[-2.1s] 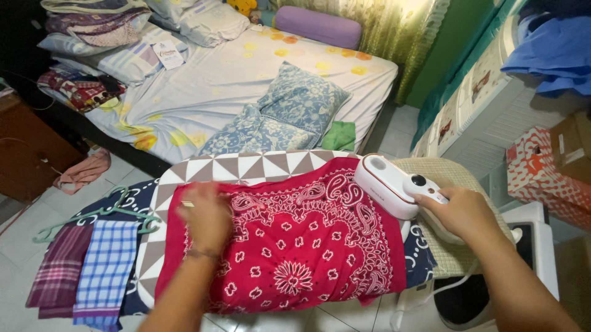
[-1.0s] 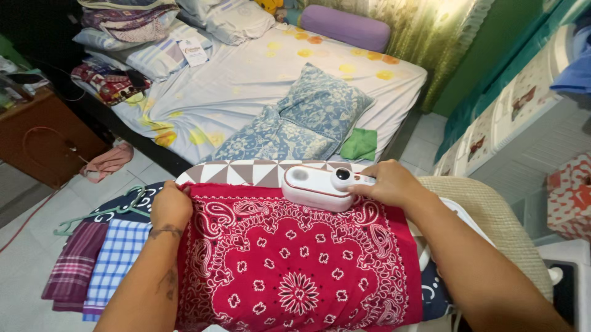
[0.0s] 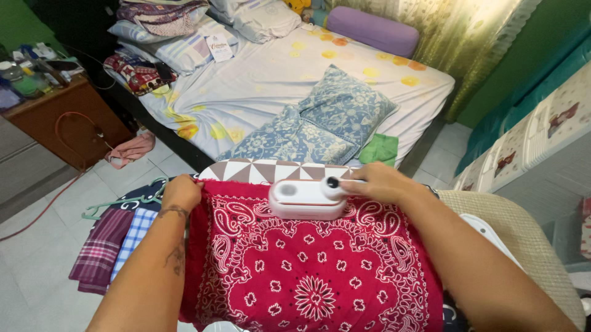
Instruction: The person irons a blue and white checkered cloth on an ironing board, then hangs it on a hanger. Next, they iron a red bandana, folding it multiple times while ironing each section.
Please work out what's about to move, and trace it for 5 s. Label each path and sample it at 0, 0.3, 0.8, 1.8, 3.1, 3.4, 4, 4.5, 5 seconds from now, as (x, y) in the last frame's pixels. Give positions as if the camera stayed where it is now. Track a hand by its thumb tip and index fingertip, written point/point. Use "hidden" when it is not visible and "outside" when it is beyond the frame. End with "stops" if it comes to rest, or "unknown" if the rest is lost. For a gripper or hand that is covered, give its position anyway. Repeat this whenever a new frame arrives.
red paisley bandana: (312, 269) (314, 270) (316, 271) (318, 269) (315, 282) (314, 278) (314, 275) (313, 274) (310, 277)
white handheld steam iron: (314, 196) (381, 202) (336, 197) (286, 190) (250, 194) (218, 196) (278, 203) (250, 210) (218, 229)
left hand: (202, 184)/(192, 185) (204, 183)/(195, 185) (203, 182)/(196, 184) (201, 178)/(196, 185) (189, 239)/(182, 248) (190, 243)/(181, 252) (195, 253)/(176, 246) (181, 262)/(168, 257) (179, 270)/(167, 268)
right hand: (346, 188)/(348, 185) (424, 193)/(421, 196) (372, 195)/(379, 188) (313, 188)/(323, 178) (275, 191)/(290, 186) (239, 192)/(263, 188) (300, 202)/(323, 199) (275, 209)/(294, 204) (244, 227)/(262, 216)

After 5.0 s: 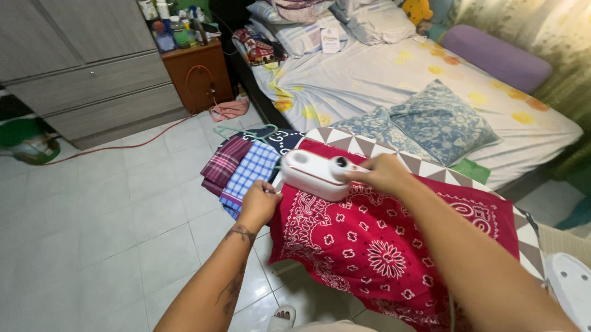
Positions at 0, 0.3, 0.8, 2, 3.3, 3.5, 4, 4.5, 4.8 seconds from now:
red paisley bandana: (386, 242) (385, 243) (384, 248) (386, 248) (387, 255) (382, 252) (385, 247) stops
white handheld steam iron: (322, 174) (338, 186) (308, 189) (313, 211) (431, 237) (397, 222) (466, 245) (440, 214) (504, 234)
left hand: (282, 195)/(272, 191) (283, 211)/(269, 202) (273, 222)/(264, 210) (264, 242)/(267, 246) (274, 206)/(269, 201) (294, 194)/(281, 191) (297, 193)/(279, 191) (291, 192)/(277, 191) (292, 191)/(277, 189)
right hand: (347, 178)/(359, 178) (367, 190)/(378, 189) (336, 193)/(345, 190) (339, 215)/(361, 220) (471, 248)/(483, 249) (432, 232)/(440, 229) (509, 262)/(518, 264) (469, 228)/(485, 236) (545, 252)/(562, 268)

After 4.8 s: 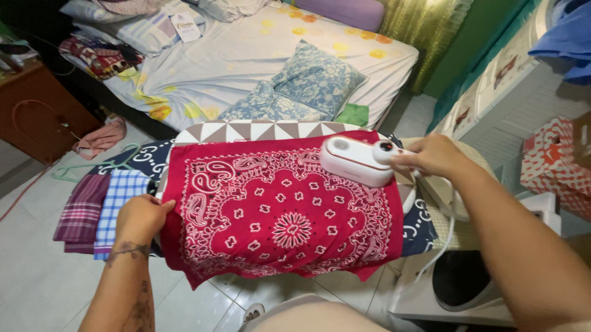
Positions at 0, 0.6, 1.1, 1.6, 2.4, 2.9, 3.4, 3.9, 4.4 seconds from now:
red paisley bandana: (288, 212) (282, 214) (278, 212) (277, 214) (273, 214) (273, 214) (270, 213) (274, 221) (282, 215)
white handheld steam iron: (364, 160) (383, 156) (365, 142) (375, 138) (350, 178) (363, 192) (365, 196) (309, 191) (354, 159)
left hand: (174, 203)/(158, 208) (169, 205)/(156, 206) (164, 204)/(153, 208) (162, 203)/(152, 209) (155, 201)/(147, 208) (158, 202)/(148, 209) (152, 201)/(144, 207) (156, 202)/(147, 208) (165, 196)/(156, 205)
right hand: (391, 161)/(408, 167) (409, 159)/(422, 162) (388, 144)/(406, 152) (396, 143)/(413, 155) (390, 177)/(394, 171) (402, 189)/(403, 180) (407, 192)/(407, 181) (342, 189)/(350, 173) (380, 163)/(396, 163)

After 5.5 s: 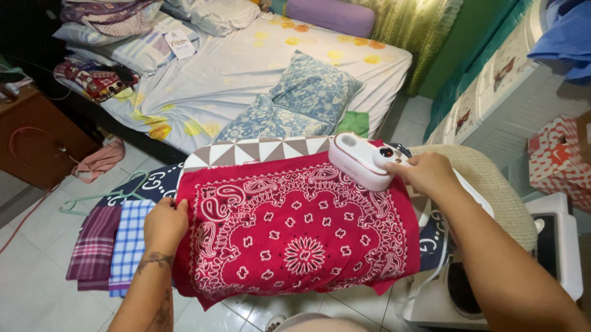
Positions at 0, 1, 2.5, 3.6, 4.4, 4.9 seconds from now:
red paisley bandana: (301, 235) (288, 233) (285, 230) (287, 182) (292, 202) (294, 202)
white handheld steam iron: (367, 161) (384, 171) (466, 188) stops
left hand: (185, 200)/(174, 205) (205, 181)/(185, 181) (187, 173)/(182, 169) (206, 133)/(197, 119) (195, 203)/(181, 210) (185, 218)/(174, 224)
right hand: (386, 168)/(405, 180) (422, 173)/(422, 187) (363, 150)/(377, 146) (377, 173)/(383, 178) (408, 206)/(410, 204) (416, 229)/(423, 225)

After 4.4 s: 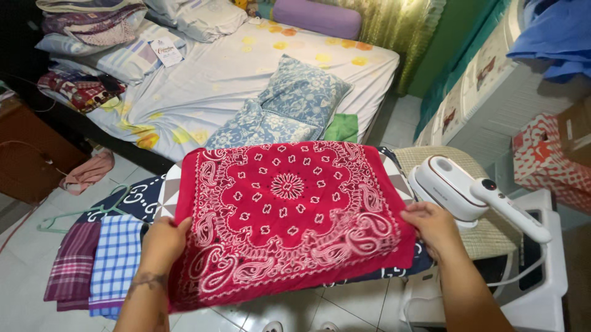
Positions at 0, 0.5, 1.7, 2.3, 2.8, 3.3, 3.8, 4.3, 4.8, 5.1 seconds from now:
red paisley bandana: (288, 212) (291, 212) (289, 211) (280, 224) (279, 219) (273, 215) (281, 218) (278, 221) (280, 230) (284, 235)
white handheld steam iron: (462, 192) (462, 192) (426, 131) (268, 188) (221, 176) (219, 181) (235, 202) (203, 205) (214, 220) (202, 234)
left hand: (190, 218)/(176, 225) (179, 234)/(168, 240) (180, 245)/(171, 259) (177, 248)/(169, 261) (173, 250)/(167, 260) (170, 251)/(168, 261) (170, 256)/(167, 268) (171, 277)/(166, 287) (167, 296)/(173, 304) (167, 306)/(174, 311)
right hand: (405, 211)/(407, 209) (414, 234)/(421, 230) (466, 132)/(454, 142) (292, 175)/(305, 195) (244, 168)/(251, 185) (243, 171)/(249, 190) (261, 190)/(273, 210) (223, 215)/(248, 210) (238, 228)/(254, 213) (228, 240)/(241, 222)

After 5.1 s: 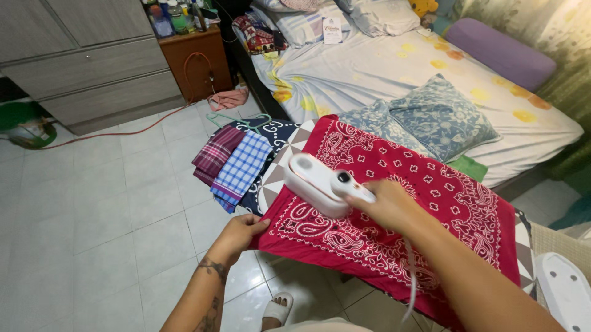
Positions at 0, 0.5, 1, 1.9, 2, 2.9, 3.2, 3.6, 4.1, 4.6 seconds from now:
red paisley bandana: (383, 231) (404, 206) (409, 207) (381, 227) (375, 224) (383, 223) (379, 222) (376, 224) (373, 223) (369, 221)
white handheld steam iron: (324, 185) (313, 182) (327, 181) (391, 186) (405, 201) (435, 183) (410, 162) (461, 195) (472, 207) (474, 192)
left hand: (268, 220)/(268, 227) (266, 222)/(267, 231) (263, 228)/(264, 234) (311, 150)/(300, 151) (316, 149)/(302, 149) (316, 148)/(305, 146) (316, 146)/(304, 145) (310, 146)/(300, 146) (306, 146)/(294, 145) (304, 147)/(293, 144)
right hand: (349, 201)/(361, 195) (337, 195)/(349, 192) (347, 197)/(360, 194) (409, 207)/(419, 211) (425, 223)/(437, 225) (453, 205)/(467, 207) (426, 184)/(438, 186) (477, 216)/(491, 223) (490, 234)/(499, 241) (485, 215)/(495, 228)

